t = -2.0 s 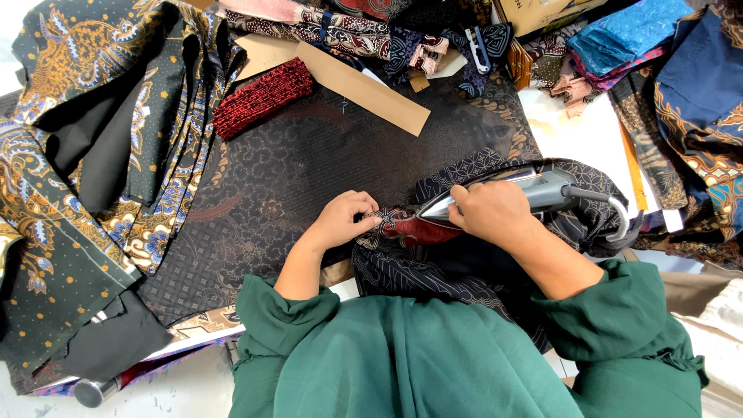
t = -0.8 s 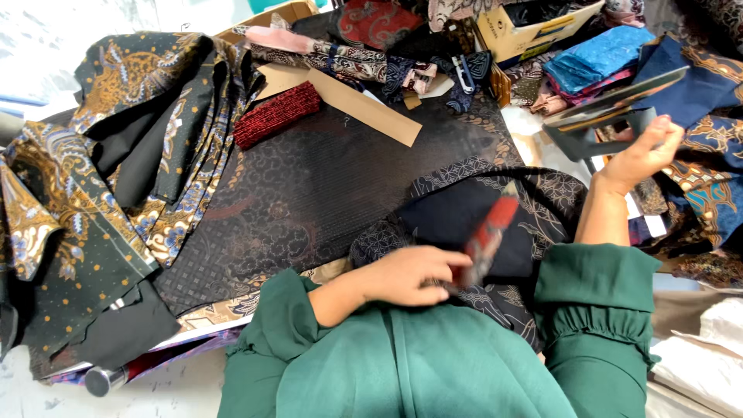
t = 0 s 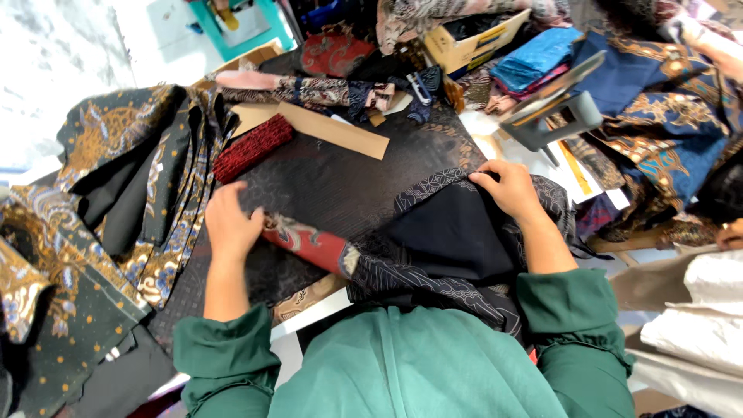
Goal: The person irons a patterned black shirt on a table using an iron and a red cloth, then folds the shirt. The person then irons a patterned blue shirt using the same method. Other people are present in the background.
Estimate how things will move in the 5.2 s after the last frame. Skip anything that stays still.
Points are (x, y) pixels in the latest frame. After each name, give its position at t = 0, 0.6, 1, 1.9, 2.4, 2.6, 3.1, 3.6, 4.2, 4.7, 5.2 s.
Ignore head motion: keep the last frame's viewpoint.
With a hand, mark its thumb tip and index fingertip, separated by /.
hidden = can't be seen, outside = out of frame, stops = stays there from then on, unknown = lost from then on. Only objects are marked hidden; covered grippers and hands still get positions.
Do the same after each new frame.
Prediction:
red patterned cloth: (306, 243) (317, 221) stops
black patterned shirt: (453, 238) (565, 282) (609, 314) (683, 316) (662, 295) (665, 289) (740, 282) outside outside outside outside
left hand: (260, 207)/(242, 185) (556, 237)/(574, 234) (594, 266)/(611, 264) (643, 272)/(658, 275) (642, 259)/(656, 258) (631, 239)/(646, 232) (539, 208)/(554, 199) (544, 219)/(559, 211) (540, 214)/(555, 206) stops
right hand: (471, 176)/(477, 172) (631, 246)/(629, 250) (671, 289)/(676, 291) (671, 330)/(672, 303) (669, 316)/(677, 288) (685, 310)/(701, 283) outside outside (736, 268)/outside stops

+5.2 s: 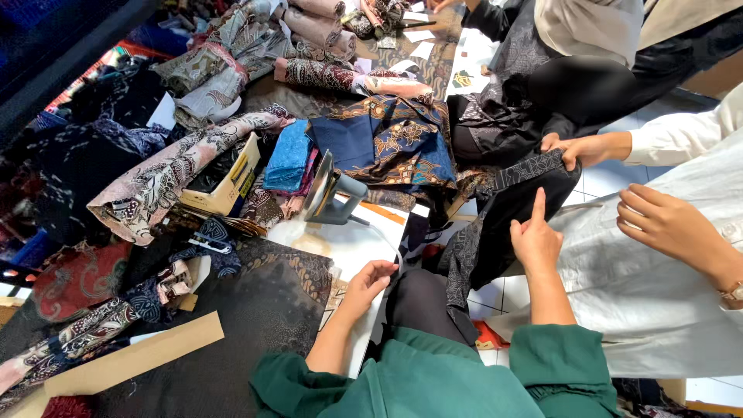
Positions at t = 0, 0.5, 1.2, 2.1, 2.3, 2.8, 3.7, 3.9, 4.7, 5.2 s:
black patterned shirt: (499, 230) (494, 219) (544, 213) stops
blue and gold patterned shirt: (383, 144) (383, 144) (383, 144) (383, 144) (394, 143) (393, 136) (450, 188) (451, 214) (453, 276) (460, 336)
left hand: (388, 279)/(391, 264) (387, 276)/(390, 262) (387, 277)/(391, 264) (333, 313)/(338, 291) (300, 351)/(308, 328) (299, 363)/(305, 344) (413, 303)/(424, 279) (423, 268)/(432, 253) (428, 343)/(447, 288) (433, 362)/(455, 293)
right hand: (513, 224)/(544, 188) (510, 221)/(538, 187) (420, 292)/(420, 274) (371, 181)/(358, 166) (362, 164)/(360, 158) (358, 131)/(358, 118) (458, 206)/(467, 198) (436, 259)/(441, 247) (438, 288)/(423, 285) (457, 317)/(461, 297)

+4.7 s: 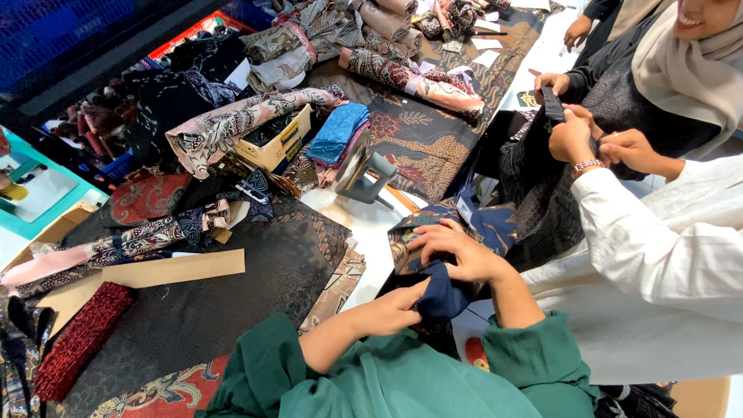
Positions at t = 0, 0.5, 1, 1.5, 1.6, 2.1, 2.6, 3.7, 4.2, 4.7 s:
red patterned cloth: (168, 392) (168, 392) (168, 392) (168, 392) (168, 392) (168, 392) (168, 392) outside outside (280, 398)
blue and gold patterned shirt: (450, 258) (443, 312) (531, 334) (528, 414) outside (295, 346) (316, 319) (287, 335) (295, 330) (295, 330)
left hand: (415, 318)/(445, 272) (413, 331)/(449, 274) (442, 321)/(451, 305) (307, 345)/(321, 332) outside/(220, 405) (179, 352)/(176, 342) (316, 322)/(299, 283) outside (236, 401)/(252, 368) (262, 362)/(282, 335)
right hand: (435, 269)/(422, 262) (446, 296)/(454, 279) (606, 348)/(637, 349) (622, 334)/(654, 350) (560, 302)/(596, 318) (316, 251)/(336, 244) (337, 239)/(337, 234) (303, 313)/(289, 293) (300, 397)/(290, 385) (322, 382)/(311, 362)

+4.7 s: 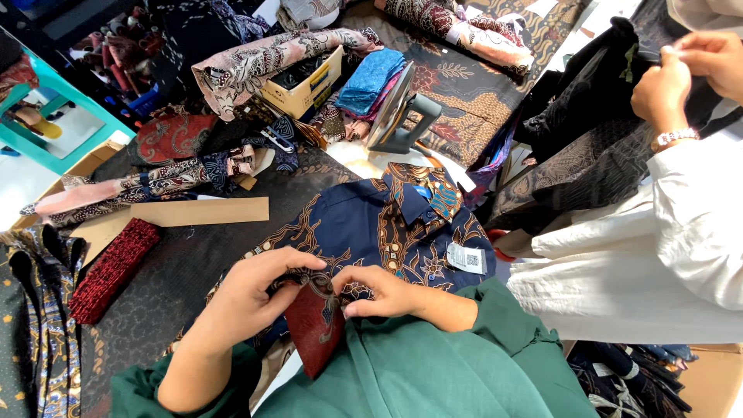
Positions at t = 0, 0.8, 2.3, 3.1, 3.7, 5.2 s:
gray clothes iron: (404, 114) (404, 114) (446, 98) (367, 240) (361, 240) (369, 242)
red patterned cloth: (313, 320) (368, 287) (322, 180) (312, 175) stops
left hand: (297, 287)/(318, 262) (296, 347)/(305, 337) (340, 251)/(338, 219) (318, 252)/(305, 203) (312, 244)/(298, 201) (313, 245)/(297, 202)
right hand: (348, 313)/(338, 295) (411, 243)/(406, 240) (462, 97)/(476, 88) (349, 236)/(372, 218) (348, 233)/(371, 217) (358, 229)/(375, 203)

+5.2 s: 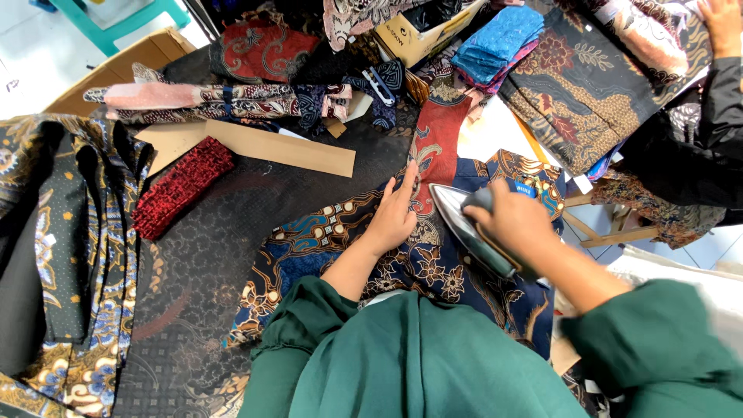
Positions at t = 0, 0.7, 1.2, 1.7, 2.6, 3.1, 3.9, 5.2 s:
gray clothes iron: (476, 230) (447, 196) (446, 183) (445, 177) (443, 171) (443, 188) (537, 253) (511, 268)
red patterned cloth: (437, 145) (437, 145) (437, 145) (437, 145) (437, 145) (437, 145) (409, 177) (414, 231)
left hand: (411, 212)/(412, 163) (414, 199)/(405, 159) (415, 198)/(407, 158) (417, 198)/(407, 159) (423, 198)/(410, 157) (417, 182)/(406, 147) (382, 154)/(383, 142) (407, 184)/(397, 166)
right hand: (469, 212)/(495, 190) (451, 167)/(467, 150) (451, 156)/(469, 141) (453, 146)/(470, 131) (450, 148)/(469, 135) (446, 161)/(460, 148) (548, 228)/(556, 213) (517, 244)/(527, 225)

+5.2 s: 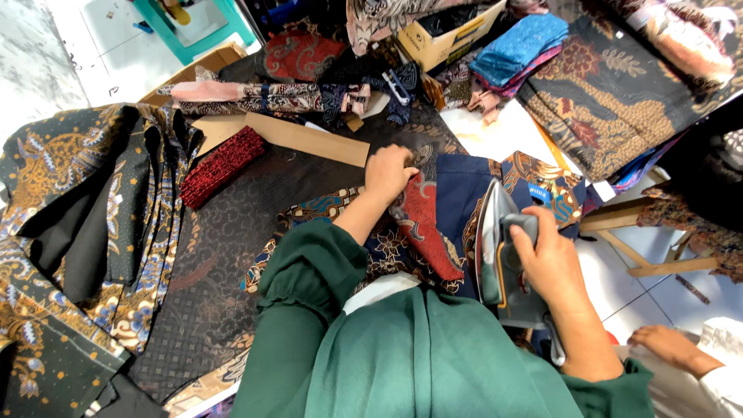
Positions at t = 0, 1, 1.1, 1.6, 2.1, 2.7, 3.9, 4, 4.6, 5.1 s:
gray clothes iron: (509, 250) (482, 251) (481, 248) (459, 234) (457, 229) (455, 225) (455, 229) (455, 230) (451, 230) (450, 237)
left hand: (417, 172)/(408, 156) (426, 254)/(423, 242) (427, 256)/(431, 237) (419, 215)/(425, 187) stops
right hand: (514, 226)/(527, 208) (478, 224)/(491, 204) (477, 222)/(490, 203) (452, 208)/(465, 190) (451, 207)/(466, 195) (448, 206)/(466, 197) (448, 212)/(464, 201) (448, 212)/(464, 200) (446, 215)/(462, 202) (443, 223)/(459, 210)

